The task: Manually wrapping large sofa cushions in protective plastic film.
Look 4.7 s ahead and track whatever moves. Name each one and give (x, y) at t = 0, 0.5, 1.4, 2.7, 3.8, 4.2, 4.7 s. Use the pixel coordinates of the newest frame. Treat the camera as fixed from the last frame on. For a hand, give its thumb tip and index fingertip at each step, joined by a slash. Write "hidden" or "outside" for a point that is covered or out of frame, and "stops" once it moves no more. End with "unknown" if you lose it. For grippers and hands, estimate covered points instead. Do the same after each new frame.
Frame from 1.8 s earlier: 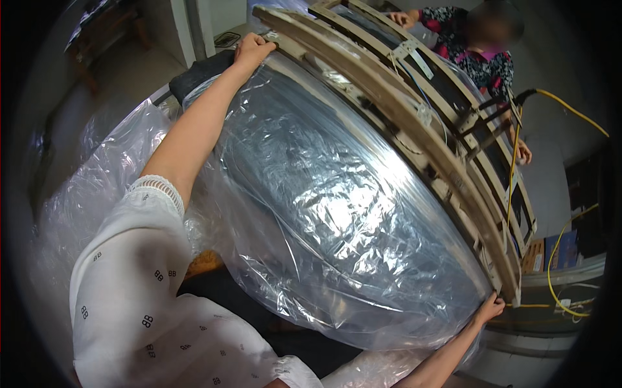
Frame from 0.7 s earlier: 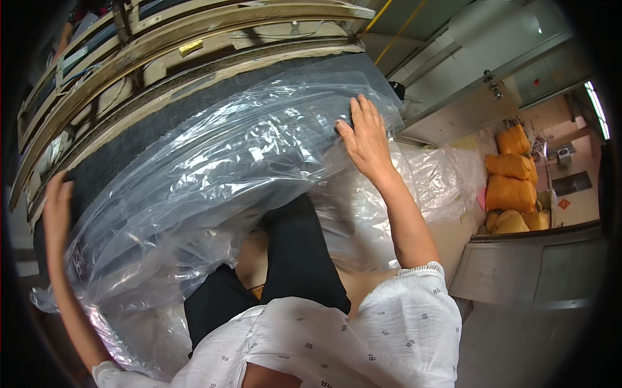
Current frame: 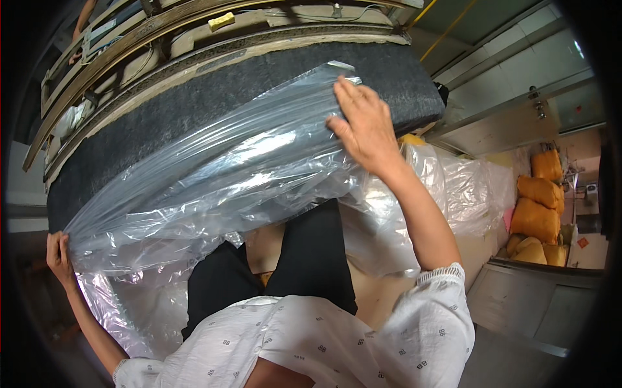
clear plastic film sheet: (224, 179) (233, 190) (196, 152) (208, 169) (228, 166) (211, 157) (212, 145)
left hand: (62, 237)/(62, 240) (107, 293)/(104, 288) (64, 142)/(65, 140) (96, 177)/(90, 162) (159, 131)/(159, 138) (147, 97)/(147, 97) (150, 79)/(144, 90)
right hand: (330, 126)/(340, 90) (340, 70)/(348, 64) (332, 29)/(335, 29) (343, 70)/(344, 69) (356, 46)/(348, 45) (306, 32)/(308, 33) (307, 31)/(324, 29)

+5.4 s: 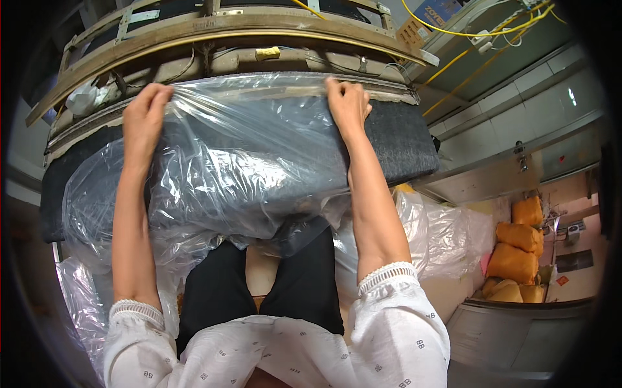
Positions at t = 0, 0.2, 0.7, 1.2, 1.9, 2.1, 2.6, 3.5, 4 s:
clear plastic film sheet: (233, 165) (235, 178) (204, 177) (194, 182) (134, 241) (138, 279) (224, 316) (232, 220) (238, 172)
left hand: (169, 93)/(167, 97) (157, 133)/(157, 139) (276, 234)/(289, 223) (264, 218)/(269, 210) (39, 238)/(38, 218) (56, 250)/(24, 249) (296, 260)/(296, 252) (52, 165)/(50, 170) (34, 188)/(31, 186)
right hand: (330, 83)/(334, 93) (322, 113)/(337, 107) (324, 117)/(329, 115) (331, 117)/(333, 112) (282, 188)/(289, 149) (292, 232)/(299, 194) (332, 271)/(337, 250) (503, 174)/(503, 172) (403, 123)/(413, 113)

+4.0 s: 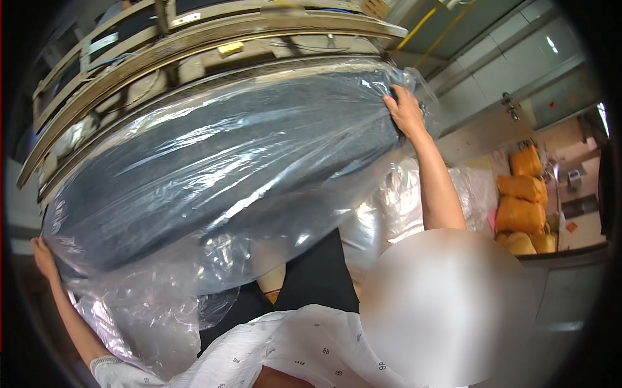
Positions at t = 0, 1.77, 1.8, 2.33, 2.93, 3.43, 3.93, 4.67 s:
clear plastic film sheet: (228, 179) (239, 145) (240, 145) (225, 145) (215, 143) (222, 119) (245, 136) (245, 136)
clear plastic film sheet: (428, 199) (428, 199) (428, 199) (428, 199) (409, 218) (440, 235) (494, 278) outside
left hand: (38, 238)/(35, 237) (56, 197)/(48, 193) (55, 198)/(47, 194) (45, 200)/(38, 196) (46, 194)/(41, 190) (48, 175)/(37, 169) (371, 270)/(373, 261) (93, 186)/(90, 198)
right hand: (385, 99)/(394, 88) (389, 94)/(397, 86) (390, 90)/(398, 83) (405, 97)/(391, 102) (375, 216)/(375, 216) (428, 237)/(426, 231) (392, 262)/(404, 247) (270, 366)/(248, 362)

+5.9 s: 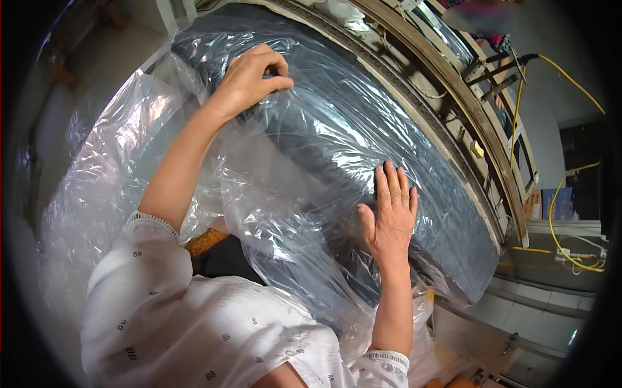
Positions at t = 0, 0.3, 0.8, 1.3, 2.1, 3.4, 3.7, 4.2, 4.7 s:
clear plastic film sheet: (345, 155) (342, 140) (308, 117) (308, 117) (308, 117) (385, 199) (385, 201) (363, 171) (371, 150)
clear plastic film sheet: (282, 218) (264, 205) (221, 190) (222, 185) (331, 252) (332, 241) (341, 248) (345, 205) (352, 183)
left hand: (292, 81)/(280, 72) (290, 57)/(285, 56) (200, 38)/(194, 40) (177, 29)/(174, 29) outside (108, 8)/(114, 6) (106, 24)/(112, 20) outside outside
right hand: (359, 204)/(381, 170) (364, 196)/(404, 155) (376, 207)/(372, 210) (403, 211)/(398, 212) (395, 338)/(398, 334) (462, 248)/(466, 244) (479, 236)/(482, 232) (497, 247)/(497, 246) (502, 239)/(502, 241)

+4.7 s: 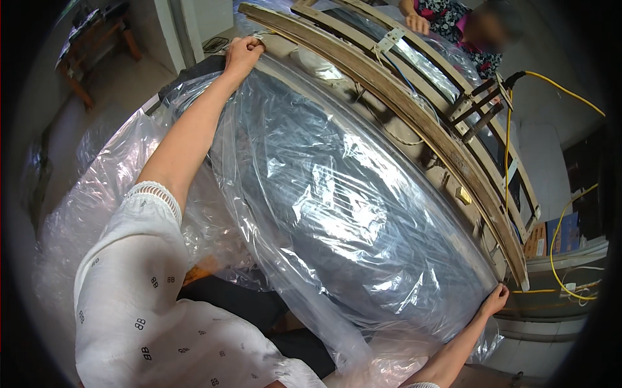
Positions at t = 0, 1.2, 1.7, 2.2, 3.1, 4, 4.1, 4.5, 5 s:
clear plastic film sheet: (345, 204) (382, 273) (408, 290) (368, 268) (370, 252) (373, 229) (375, 230) (371, 231) (317, 230)
clear plastic film sheet: (321, 238) (331, 310) (347, 322) (326, 310) (314, 287) (329, 267) (331, 267) (322, 275) (304, 270)
right hand: (502, 284)/(502, 286) (448, 330)/(465, 321) (471, 314)/(484, 310) (432, 322)/(453, 314) (486, 278)/(486, 279) (491, 263)/(492, 271) (494, 266)/(492, 272) (470, 274)/(468, 279) (457, 307)/(475, 289)

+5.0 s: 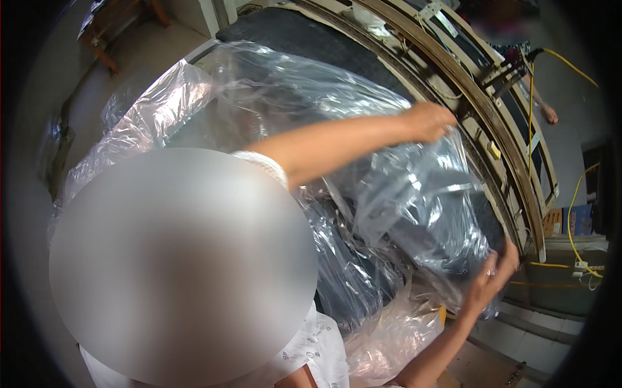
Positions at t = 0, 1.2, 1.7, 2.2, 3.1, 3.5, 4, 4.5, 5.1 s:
clear plastic film sheet: (374, 165) (332, 141) (428, 200) (443, 246) (434, 250) (436, 245) (434, 246) (427, 256) (393, 269)
clear plastic film sheet: (355, 209) (317, 165) (398, 210) (425, 250) (429, 256) (430, 251) (411, 251) (411, 253) (395, 289)
left hand: (447, 135)/(450, 127) (199, 120)/(201, 105) (318, 257)/(352, 250) (343, 295)/(369, 278) (399, 273)/(406, 267) (388, 279)/(402, 270) (388, 250)/(393, 240) (382, 198)/(393, 177) (247, 1)/outside
right hand: (493, 254)/(509, 238) (311, 222)/(315, 211) (567, 279)/(569, 271) (405, 282)/(412, 270) (392, 283)/(399, 275) (387, 275)/(401, 274) (397, 268)/(428, 262) (418, 282)/(446, 293) outside

